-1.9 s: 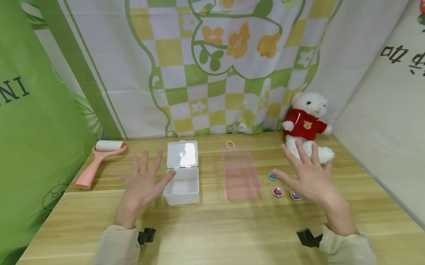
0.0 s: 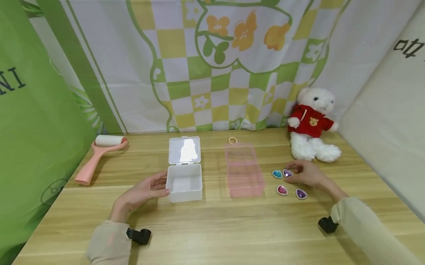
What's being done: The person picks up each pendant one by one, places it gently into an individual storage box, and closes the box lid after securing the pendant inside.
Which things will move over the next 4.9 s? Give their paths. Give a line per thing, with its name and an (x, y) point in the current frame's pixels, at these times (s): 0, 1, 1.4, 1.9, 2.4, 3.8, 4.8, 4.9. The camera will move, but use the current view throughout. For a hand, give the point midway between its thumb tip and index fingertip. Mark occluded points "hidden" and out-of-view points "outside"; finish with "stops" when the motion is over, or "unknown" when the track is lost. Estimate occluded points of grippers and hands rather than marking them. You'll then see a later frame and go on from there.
purple heart pendant: (288, 173) (271, 161) (240, 158) (193, 169) (175, 176) hidden (176, 191) (176, 191)
right hand: (286, 173) (273, 162) (242, 161) (196, 171) (178, 179) (179, 188) (218, 157) (230, 157)

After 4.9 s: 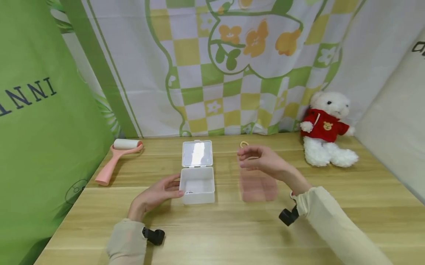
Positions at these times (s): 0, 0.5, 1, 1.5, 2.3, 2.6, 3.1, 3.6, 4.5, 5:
blue heart pendant: (290, 178) (290, 178) (290, 178) (290, 178) (287, 179) (287, 179) (288, 178) (282, 165) (247, 158) (223, 165)
right hand: (242, 160) (290, 164) (296, 171) (292, 177) (290, 178) (288, 175) (286, 179) (282, 165) (250, 159) (226, 167)

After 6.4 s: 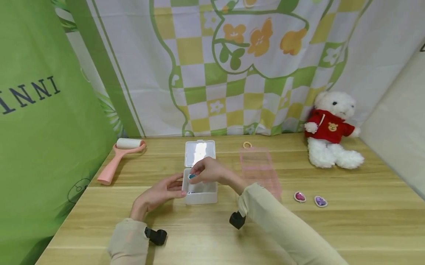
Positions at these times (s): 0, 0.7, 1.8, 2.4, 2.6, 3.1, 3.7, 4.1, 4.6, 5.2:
left hand: (189, 182) (189, 182) (190, 182) (186, 170) (199, 160) (256, 172) (250, 178) (254, 180) stops
right hand: (194, 179) (194, 184) (193, 183) (203, 172) (225, 158) (296, 171) (322, 192) (321, 195) (319, 199) (317, 197)

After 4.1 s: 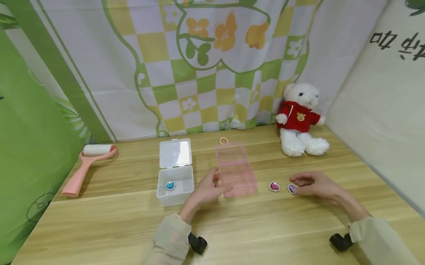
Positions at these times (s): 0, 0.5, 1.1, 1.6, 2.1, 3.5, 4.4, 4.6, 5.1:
purple heart pendant: (293, 188) (293, 189) (292, 187) (290, 181) (269, 167) (228, 174) (227, 180) (226, 184) (227, 185)
right hand: (293, 183) (291, 187) (290, 186) (288, 181) (269, 166) (229, 176) (228, 181) (228, 180) (227, 175)

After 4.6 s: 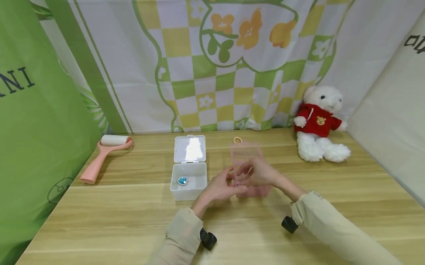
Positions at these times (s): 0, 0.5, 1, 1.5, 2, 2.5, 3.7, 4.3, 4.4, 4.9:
magenta heart pendant: (289, 191) (289, 191) (289, 191) (289, 191) (289, 191) (289, 191) (266, 168) (247, 169) (248, 170) (249, 174)
right hand: (242, 180) (242, 175) (281, 165) (295, 179) (291, 189) (289, 190) (268, 170) (250, 171) (250, 172) (251, 176)

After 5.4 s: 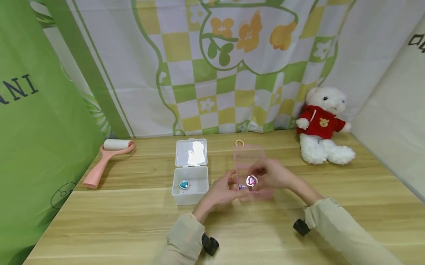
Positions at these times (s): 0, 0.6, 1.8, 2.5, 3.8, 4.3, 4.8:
left hand: (245, 180) (244, 180) (184, 179) (187, 180) (181, 183) (180, 184) (186, 161)
right hand: (253, 182) (254, 182) (214, 147) (208, 141) (208, 181) (207, 182) (237, 158)

